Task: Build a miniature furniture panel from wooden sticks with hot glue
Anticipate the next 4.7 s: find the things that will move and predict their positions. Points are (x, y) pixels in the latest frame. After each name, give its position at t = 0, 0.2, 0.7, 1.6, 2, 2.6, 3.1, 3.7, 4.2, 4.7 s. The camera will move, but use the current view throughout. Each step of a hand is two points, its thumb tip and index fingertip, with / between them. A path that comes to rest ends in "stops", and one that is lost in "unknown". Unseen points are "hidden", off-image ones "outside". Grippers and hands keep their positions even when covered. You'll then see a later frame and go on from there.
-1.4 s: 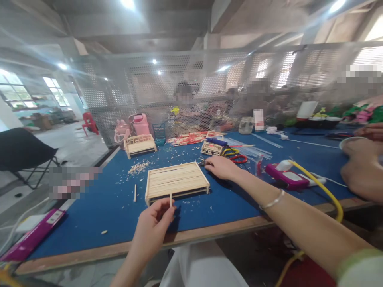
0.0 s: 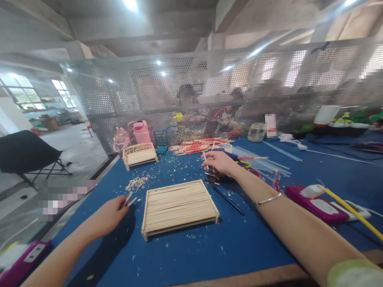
wooden stick panel: (179, 206) (179, 206) (179, 206) (173, 197) (171, 198) stops
short wooden stick: (132, 202) (138, 181) (136, 182) (138, 184) (134, 194) (125, 214) (189, 242) (192, 253) (202, 247) (203, 250)
short wooden stick: (128, 199) (135, 178) (135, 177) (135, 179) (132, 189) (124, 210) (184, 250) (189, 272) (201, 261) (202, 265)
short wooden stick: (213, 147) (211, 144) (209, 149) (205, 161) (222, 193) (211, 208) (195, 250) (198, 253) (203, 250) (208, 243)
short wooden stick: (206, 160) (181, 175) (181, 175) (181, 175) (181, 175) hidden hidden hidden hidden hidden
left hand: (133, 205)/(127, 211) (143, 183)/(139, 184) (142, 180)/(141, 192) (146, 181)/(143, 197) unknown
right hand: (198, 160)/(198, 159) (196, 161)/(196, 159) (204, 173)/(206, 171) (198, 150)/(201, 155) (215, 186)/(226, 200) (209, 203)/(209, 213) (190, 224)/(197, 231) (188, 246)/(192, 248) (211, 237)/(207, 230) (204, 242)/(205, 238)

